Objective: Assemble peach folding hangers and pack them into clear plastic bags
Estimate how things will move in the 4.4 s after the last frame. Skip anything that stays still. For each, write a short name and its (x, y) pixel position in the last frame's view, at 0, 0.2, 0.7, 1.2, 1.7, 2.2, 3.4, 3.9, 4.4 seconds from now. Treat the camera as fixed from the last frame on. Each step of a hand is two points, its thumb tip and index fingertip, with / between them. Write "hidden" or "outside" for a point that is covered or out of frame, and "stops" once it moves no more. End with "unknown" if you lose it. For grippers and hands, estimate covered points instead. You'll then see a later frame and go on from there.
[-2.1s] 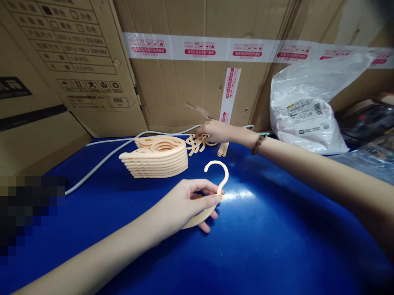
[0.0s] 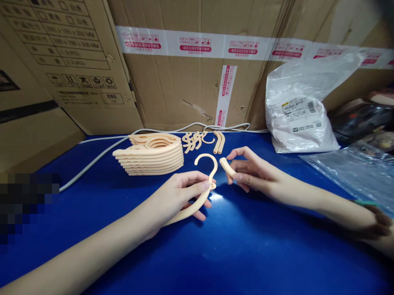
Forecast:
peach folding hanger with hook: (209, 184) (209, 182) (209, 181) (209, 184) (208, 185) (209, 186) (212, 191) (210, 188) (217, 194)
peach hanger arm: (228, 170) (236, 182) (227, 187) (224, 190) (222, 192) (223, 196) (236, 189) (230, 172) (227, 167)
left hand: (216, 183)/(216, 188) (217, 181)/(216, 188) (214, 179)/(217, 187) (215, 182)/(220, 188) (215, 185)/(216, 189) (220, 188)/(217, 191) (213, 200)/(206, 205) (212, 196)/(200, 203) (218, 209)/(211, 204)
right hand: (235, 174)/(228, 162) (228, 191)/(236, 195) (227, 195)/(217, 185) (225, 195)/(220, 187) (225, 199)/(216, 187) (226, 203)/(218, 194) (224, 204)/(228, 186) (231, 191)/(225, 180) (229, 192)/(226, 188)

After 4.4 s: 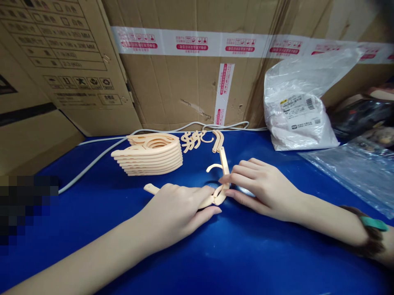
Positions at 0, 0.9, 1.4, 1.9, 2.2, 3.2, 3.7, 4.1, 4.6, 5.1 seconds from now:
peach folding hanger with hook: (215, 193) (239, 187) (239, 188) (234, 185) (230, 183) (234, 176) stops
peach hanger arm: (225, 166) (227, 167) (226, 169) (230, 168) (230, 168) (234, 162) (236, 161) stops
small peach hanger clip: (187, 139) (187, 139) (187, 139) (189, 137) (190, 144) (200, 197) (198, 192) (198, 188) (197, 190) (199, 194)
left hand: (216, 207)/(209, 203) (216, 199)/(209, 194) (216, 146)/(215, 141) (212, 145)/(208, 137) (212, 131)/(212, 132) (209, 203)/(198, 195) (206, 197)/(197, 197) (201, 191)/(190, 206) (197, 193)/(189, 208) (201, 197)/(194, 212)
right hand: (227, 191)/(224, 187) (239, 175)/(235, 177) (238, 177)/(234, 177) (242, 184)/(249, 197) (236, 193)/(234, 193) (228, 199)/(220, 196) (230, 199)/(221, 193) (230, 199)/(216, 191) stops

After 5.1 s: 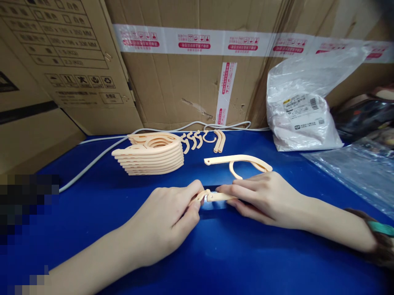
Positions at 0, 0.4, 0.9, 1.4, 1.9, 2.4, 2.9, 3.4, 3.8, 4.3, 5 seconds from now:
peach folding hanger with hook: (237, 178) (237, 179) (233, 181) (232, 182) (232, 184) (231, 185) (231, 185) (231, 183) (228, 182) (224, 177) (227, 184)
peach hanger arm: (239, 158) (237, 159) (233, 163) (232, 165) (233, 166) (232, 168) (232, 167) (231, 166) (227, 166) (223, 160) (218, 170)
small peach hanger clip: (201, 195) (200, 202) (199, 204) (199, 206) (198, 208) (197, 211) (197, 213) (196, 212) (196, 213) (191, 201) (190, 201)
left hand: (203, 198)/(196, 213) (210, 210)/(195, 216) (208, 202)/(195, 210) (206, 204)/(195, 209) (204, 206)/(191, 216) (201, 209)/(190, 219) (202, 207)/(190, 220) (201, 209)/(190, 220) (202, 211)/(192, 218) (196, 198)/(188, 207) (195, 199)/(188, 206)
right hand: (232, 201)/(218, 194) (230, 205)/(215, 195) (227, 206)/(213, 197) (226, 205)/(216, 200) (226, 209)/(216, 203) (226, 211)/(214, 205) (226, 211)/(216, 205) (227, 210)/(219, 204) (228, 208)/(222, 202) (232, 196)/(228, 189) (241, 177)/(232, 182)

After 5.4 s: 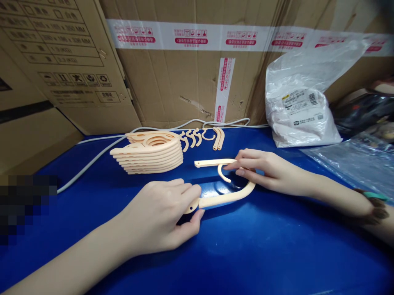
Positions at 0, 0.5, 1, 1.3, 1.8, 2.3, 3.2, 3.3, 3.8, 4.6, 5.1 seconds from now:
peach folding hanger with hook: (229, 183) (241, 187) (239, 188) (239, 188) (238, 188) (236, 187) (235, 188) (235, 188) (225, 186) (192, 209) (190, 203)
peach hanger arm: (222, 161) (227, 154) (227, 154) (228, 153) (229, 152) (229, 148) (226, 153) (226, 153) (218, 165) (195, 223) (201, 213)
small peach hanger clip: (191, 207) (196, 209) (204, 178) (205, 178) (212, 185) (214, 191) hidden hidden hidden (196, 190) (200, 180)
left hand: (198, 208)/(188, 214) (188, 209)/(196, 214) (191, 193)/(209, 194) (194, 192)/(211, 188) (196, 197)/(217, 194) (216, 228)/(218, 201) (206, 216)/(225, 209) (206, 215)/(225, 208) (196, 196)/(212, 195) (196, 197)/(192, 192) (185, 183)/(193, 186)
right hand: (239, 173)/(224, 171) (235, 171)/(226, 164) (234, 169)/(224, 164) (234, 168)/(225, 164) (232, 169)/(227, 165) (232, 168)/(229, 166) (230, 174)/(226, 166) (229, 173)/(226, 167) (232, 182)/(225, 177) (229, 225)/(211, 206) (232, 205)/(218, 197)

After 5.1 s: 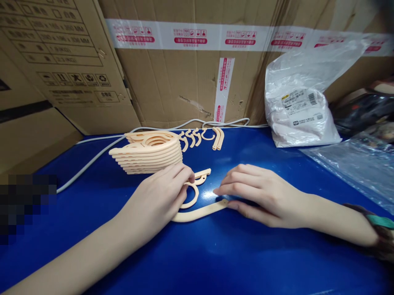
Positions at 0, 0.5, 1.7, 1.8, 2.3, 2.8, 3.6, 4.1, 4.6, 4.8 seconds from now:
peach folding hanger with hook: (190, 203) (186, 201) (166, 187) (166, 186) (168, 183) (169, 184) (175, 186) stops
peach hanger arm: (200, 213) (197, 212) (214, 199) (214, 198) (212, 195) (211, 192) (214, 190) (217, 192) stops
small peach hanger clip: (199, 138) (199, 138) (221, 172) (223, 175) (228, 174) (226, 177) (231, 184) (231, 187) (233, 190) (233, 190)
left hand: (185, 183)/(192, 186) (182, 181)/(185, 191) (210, 204)/(206, 193) (209, 202)/(206, 193) (209, 198)/(209, 196) (210, 196)/(210, 191) (212, 195)/(211, 191) (213, 199)/(219, 190) stops
right hand: (231, 205)/(217, 197) (199, 159)/(201, 151) (219, 173)/(224, 176) (224, 178)/(230, 181) (229, 181)/(235, 183) (227, 180)/(225, 188) (227, 188)/(227, 198) (226, 193)/(227, 200) (229, 197)/(228, 194) (231, 197)/(228, 193)

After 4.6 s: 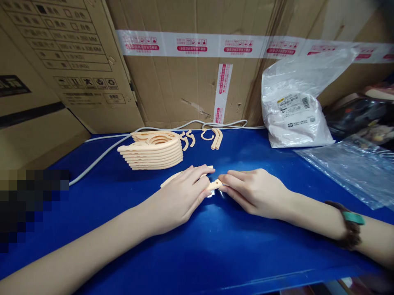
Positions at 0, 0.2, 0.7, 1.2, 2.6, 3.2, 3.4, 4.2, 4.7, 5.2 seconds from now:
peach folding hanger with hook: (175, 178) (176, 178) (175, 177) (175, 178) (195, 201) (196, 195) (202, 189) (207, 188) (218, 195) (215, 192)
peach hanger arm: (212, 186) (213, 186) (213, 187) (213, 190) (205, 224) (205, 208) (214, 198) (218, 194) (232, 190) (221, 179)
small peach hanger clip: hidden hidden hidden hidden hidden hidden hidden hidden (201, 183) (197, 196)
small peach hanger clip: (226, 183) (226, 184) (227, 186) (231, 190) (217, 213) hidden hidden (216, 172) (214, 174) (201, 182)
left hand: (208, 191)/(213, 185) (210, 191)/(215, 184) (210, 192)/(215, 184) (210, 195)/(212, 195) (202, 178)/(207, 170) (205, 184)/(207, 174) (196, 175)/(208, 173) (191, 183)/(214, 175) (196, 195)/(215, 168) (212, 213)/(214, 172)
right hand: (222, 190)/(222, 188) (224, 189)/(222, 187) (222, 190)/(226, 194) (222, 197)/(224, 191) (232, 235)/(227, 238) (237, 215)/(207, 217) (236, 189)/(215, 191) (230, 181)/(218, 180) (228, 180)/(218, 177) (225, 181)/(220, 179)

